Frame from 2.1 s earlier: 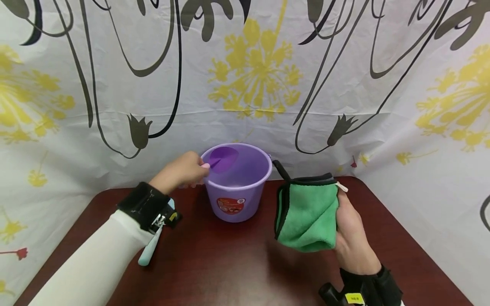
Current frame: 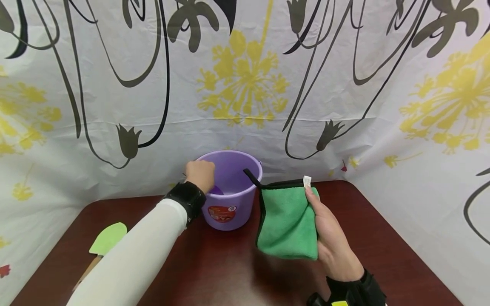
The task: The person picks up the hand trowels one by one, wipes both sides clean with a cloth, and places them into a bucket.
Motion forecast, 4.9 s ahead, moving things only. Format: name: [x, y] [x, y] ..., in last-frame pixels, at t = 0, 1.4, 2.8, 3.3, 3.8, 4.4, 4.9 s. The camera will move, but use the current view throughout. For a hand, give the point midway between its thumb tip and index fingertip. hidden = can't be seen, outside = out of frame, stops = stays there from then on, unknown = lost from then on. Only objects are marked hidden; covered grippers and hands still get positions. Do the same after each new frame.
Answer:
light blue trowel: hidden hidden [147, 230] [148, 230] [148, 233] [146, 230] [143, 217]
left hand: [211, 177] [214, 178] [150, 243] [147, 244] [151, 250] [148, 247] [149, 234]

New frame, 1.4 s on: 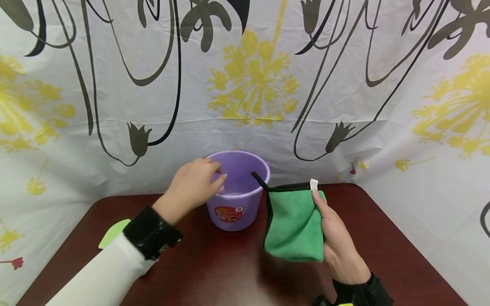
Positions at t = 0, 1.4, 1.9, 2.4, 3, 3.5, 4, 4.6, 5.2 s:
light blue trowel: hidden [157, 228] [158, 228] [158, 231] [156, 227] [154, 214] [167, 201] [210, 215] [233, 221]
green cloth with black trim: [295, 223] [292, 224] [292, 224] [291, 224] [291, 224] [291, 223] [285, 227] [273, 233] [259, 248]
left hand: [224, 178] [159, 241] [155, 242] [159, 248] [157, 244] [158, 231] [173, 219] [212, 236] [230, 246]
right hand: [314, 192] [310, 192] [311, 193] [310, 194] [311, 192] [312, 192] [302, 198] [292, 203] [273, 214]

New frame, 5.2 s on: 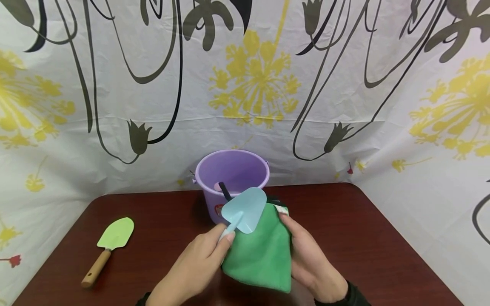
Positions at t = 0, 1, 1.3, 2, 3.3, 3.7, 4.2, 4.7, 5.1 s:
light blue trowel: [238, 218] [240, 221] [242, 223] [245, 228] stops
green cloth with black trim: [260, 246] [260, 246] [264, 242] [286, 222] [275, 230] [259, 248] [253, 253] [261, 247] [272, 235]
left hand: [231, 243] [236, 247] [236, 248] stops
right hand: [274, 213] [271, 223] [276, 220] [302, 205] [287, 209] [270, 222] [264, 229] [273, 222] [286, 213]

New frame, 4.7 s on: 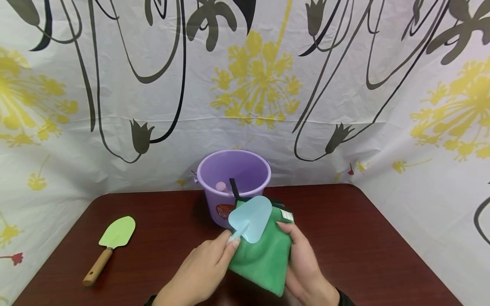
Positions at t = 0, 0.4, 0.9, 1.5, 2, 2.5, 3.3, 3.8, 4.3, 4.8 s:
light blue trowel: [244, 227] [245, 228] [247, 230] [247, 231] [249, 232] [250, 235] [254, 239] stops
green cloth with black trim: [263, 247] [274, 235] [286, 226] [293, 222] [286, 226] [270, 242] [257, 248] [266, 241] [271, 238] [280, 229]
left hand: [237, 250] [238, 251] [240, 252] [241, 253] [242, 254] [246, 255] [245, 262] stops
right hand: [275, 222] [288, 213] [303, 205] [308, 204] [303, 207] [282, 217] [279, 216] [294, 210] [290, 212] [305, 208]

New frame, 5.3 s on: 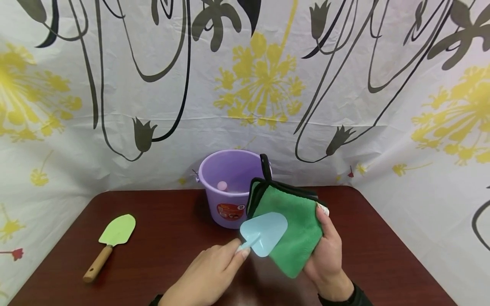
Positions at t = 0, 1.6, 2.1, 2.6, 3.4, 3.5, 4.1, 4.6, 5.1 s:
light blue trowel: [256, 238] [263, 248] [265, 248] [263, 248] [252, 236] [252, 235] [252, 238] [249, 240] [247, 240]
green cloth with black trim: hidden hidden hidden [257, 244] [294, 222] [295, 223] [291, 226] [270, 214] [272, 213]
left hand: [248, 259] [252, 270] [255, 270] [252, 268] [245, 257] stops

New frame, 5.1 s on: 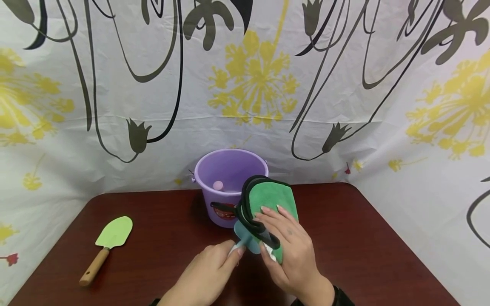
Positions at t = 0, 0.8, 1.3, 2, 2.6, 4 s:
light blue trowel: [243, 240] [240, 233] [236, 233] [221, 246] [226, 244] [238, 235]
green cloth with black trim: [267, 212] [262, 209] [259, 207] [258, 224] [258, 218] [265, 201]
left hand: [243, 258] [238, 251] [236, 250] [236, 240] [238, 244] [240, 253]
right hand: [261, 231] [276, 221] [261, 231] [245, 252] [247, 242] [258, 221]

